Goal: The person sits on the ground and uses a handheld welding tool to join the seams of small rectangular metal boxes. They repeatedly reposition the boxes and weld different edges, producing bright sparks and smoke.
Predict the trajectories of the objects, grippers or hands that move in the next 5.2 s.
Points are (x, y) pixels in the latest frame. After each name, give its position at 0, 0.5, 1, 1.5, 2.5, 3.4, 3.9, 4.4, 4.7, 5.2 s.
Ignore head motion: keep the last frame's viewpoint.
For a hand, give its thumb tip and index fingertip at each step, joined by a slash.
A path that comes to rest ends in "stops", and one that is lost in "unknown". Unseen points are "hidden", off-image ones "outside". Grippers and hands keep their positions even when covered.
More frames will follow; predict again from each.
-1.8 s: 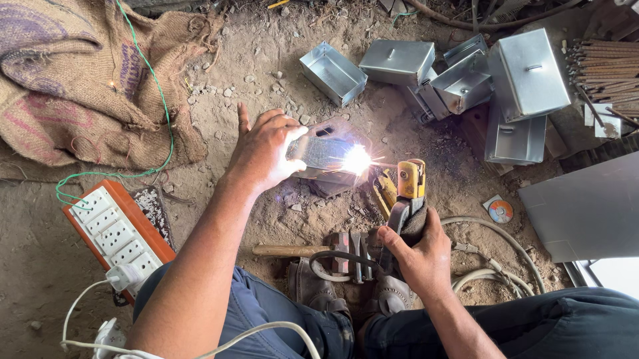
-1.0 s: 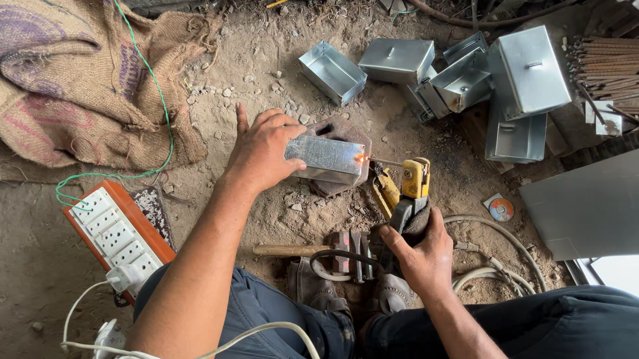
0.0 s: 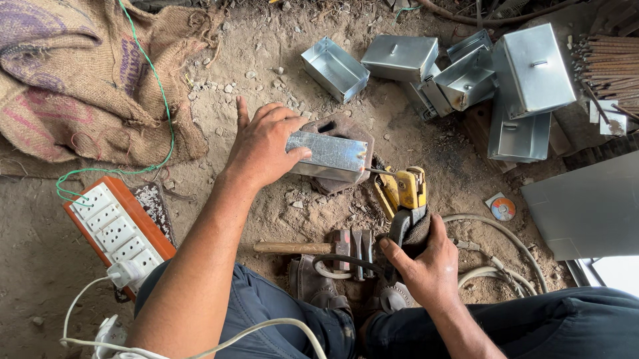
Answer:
rectangular sheet-metal box: (326, 157) (324, 157) (327, 156) (327, 157) (352, 131) (328, 140) (330, 149) (322, 154) (332, 143) (338, 148)
yellow and black welding electrode holder: (409, 209) (408, 212) (439, 203) (433, 202) (469, 197) (469, 197) (467, 200) (466, 205) (468, 202) (444, 200)
left hand: (308, 158)/(303, 119) (308, 156)/(304, 119) (301, 144)/(303, 119) (301, 164)/(319, 130) (325, 161)/(319, 114) (329, 165)/(327, 146) (323, 134)/(325, 139) (318, 132)/(325, 128) (321, 117)/(327, 121) (325, 142)/(329, 146)
right hand: (384, 243)/(408, 228) (385, 244)/(407, 224) (404, 232)/(434, 217) (399, 231)/(427, 217) (439, 215)/(450, 213) (438, 214)/(451, 207) (435, 221)/(447, 210) (436, 222)/(449, 213) (436, 224)/(450, 212) (409, 226)/(437, 214)

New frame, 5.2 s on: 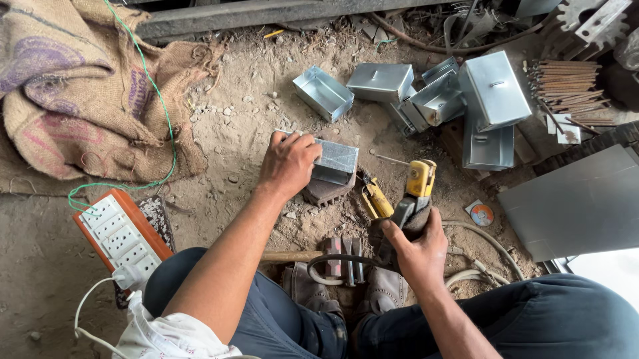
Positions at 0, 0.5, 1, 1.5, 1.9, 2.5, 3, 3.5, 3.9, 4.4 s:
yellow and black welding electrode holder: (414, 200) (402, 203) (399, 203) (398, 203) (401, 205) (395, 206) (396, 206) (405, 200) stops
left hand: (310, 154)/(314, 158) (315, 158)/(313, 147) (306, 148)/(299, 145) (307, 148)/(299, 145) (306, 145)/(298, 144) (306, 143)/(297, 143) stops
right hand: (386, 224)/(410, 213) (378, 229)/(402, 216) (376, 230)/(399, 215) (375, 231)/(398, 215) (375, 230)/(403, 213) (372, 233)/(398, 216) (374, 233)/(397, 218) (380, 226)/(405, 211) stops

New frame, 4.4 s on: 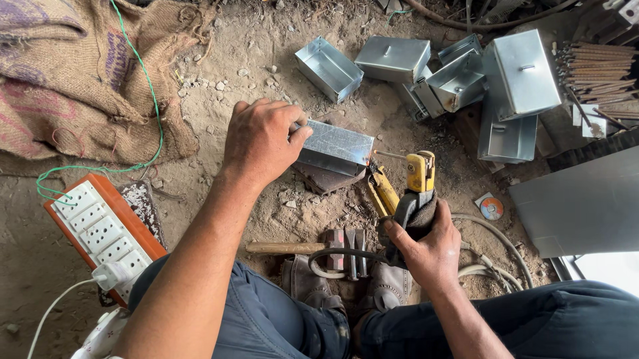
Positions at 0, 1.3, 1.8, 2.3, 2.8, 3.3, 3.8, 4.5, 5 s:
rectangular sheet-metal box: (330, 147) (330, 147) (324, 148) (326, 147) (328, 149) (328, 150) (323, 149) (324, 152) (314, 151)
yellow and black welding electrode holder: (417, 194) (413, 193) (413, 194) (428, 187) (420, 183) (418, 184) (419, 188) (441, 182) (445, 184)
left hand: (308, 132)/(300, 127) (306, 131)/(302, 109) (305, 130)/(301, 108) (304, 128)/(300, 109) (302, 132)/(297, 112) (299, 131)/(295, 112) (300, 130)/(299, 112) (299, 147)/(287, 151) (304, 148)/(305, 160)
right hand: (386, 223)/(415, 209) (384, 222)/(411, 205) (385, 223)/(411, 205) (396, 212)/(423, 202) (390, 210)/(416, 197) (389, 213)/(414, 199) (392, 212)/(418, 198) (408, 205)/(428, 197) (412, 204)/(432, 200)

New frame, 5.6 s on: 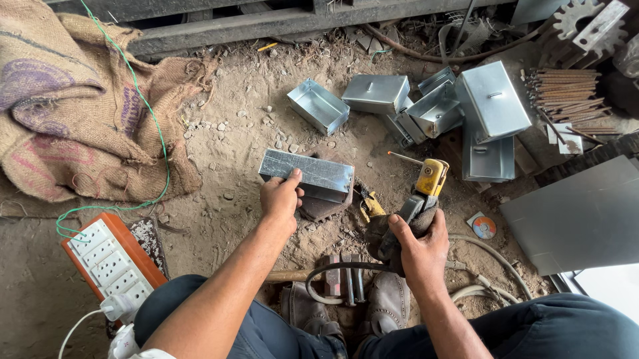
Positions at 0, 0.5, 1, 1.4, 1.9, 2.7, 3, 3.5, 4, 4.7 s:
rectangular sheet-metal box: (307, 176) (308, 170) (319, 176) (309, 193) (308, 186) (306, 181) (309, 186) (313, 183) stops
yellow and black welding electrode holder: (420, 198) (411, 204) (403, 204) (388, 213) (373, 217) (375, 254) (403, 245) (394, 249) (360, 274) (360, 274)
left hand: (297, 172)/(297, 183) (309, 168)/(304, 172) (309, 184)/(317, 179) (307, 190)/(332, 177) (326, 206)/(321, 162) (317, 193)/(318, 202) (322, 187)/(311, 186) (320, 173)/(313, 173) (321, 167)/(312, 170) (307, 176)/(309, 150)
right hand: (393, 219)/(412, 212) (394, 219)/(413, 212) (396, 218)/(413, 212) (395, 218)/(412, 213) (395, 220)/(412, 215) (409, 219)/(417, 220) (414, 231)/(420, 236) (425, 229)/(445, 234) (358, 290)/(367, 281) (350, 272)/(364, 273)

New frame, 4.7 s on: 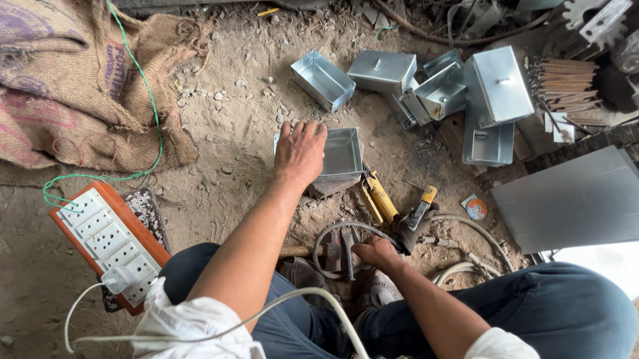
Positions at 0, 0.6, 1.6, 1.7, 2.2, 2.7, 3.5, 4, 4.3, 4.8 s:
rectangular sheet-metal box: (321, 154) (327, 162) (324, 162) (326, 163) (327, 163) (337, 154) (336, 148) (341, 148) (343, 148) (336, 153)
steel chisel: (358, 242) (412, 213) (392, 190) (395, 187) (383, 197) (428, 175) (427, 187) (386, 136) (405, 145) (377, 166)
left hand: (317, 151)/(320, 125) (312, 136)/(313, 144) (326, 133)/(319, 148) (325, 134)/(320, 147) (336, 129)/(325, 135) (323, 132)/(320, 133) (316, 131)/(310, 136) (319, 130)/(314, 138) (321, 133)/(315, 142) (321, 139)/(315, 138)
right hand: (354, 248)/(365, 250) (424, 220)/(406, 218) (389, 196)/(393, 201) (393, 194)/(397, 197) (378, 197)/(384, 205) (416, 181)/(410, 182) (424, 174)/(430, 155) (395, 134)/(411, 107) (405, 139)/(420, 123) (373, 154)/(379, 152)

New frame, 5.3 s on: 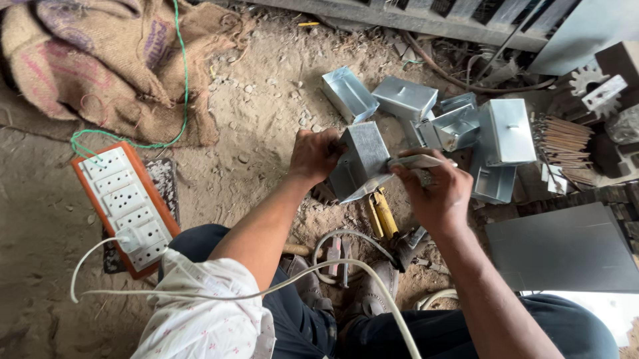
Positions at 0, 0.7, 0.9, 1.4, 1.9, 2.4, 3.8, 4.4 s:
rectangular sheet-metal box: (359, 163) (361, 163) (361, 161) (358, 163) (361, 156) (344, 174) (356, 177) (361, 175)
steel chisel: (419, 163) (363, 266) (358, 266) stops
left hand: (348, 145)/(337, 151) (345, 144)/(339, 149) (344, 145)/(337, 149) (313, 173)/(323, 148) (346, 176)/(341, 176) (341, 159)/(345, 158) (345, 191)/(348, 174) (358, 186)/(362, 159)
right hand: (396, 165)/(397, 162) (363, 259)/(371, 260) (373, 222)/(384, 213) (356, 201)/(374, 173) (362, 201)/(381, 172) (397, 191)/(413, 174) (418, 237)/(436, 248) (403, 231)/(415, 249)

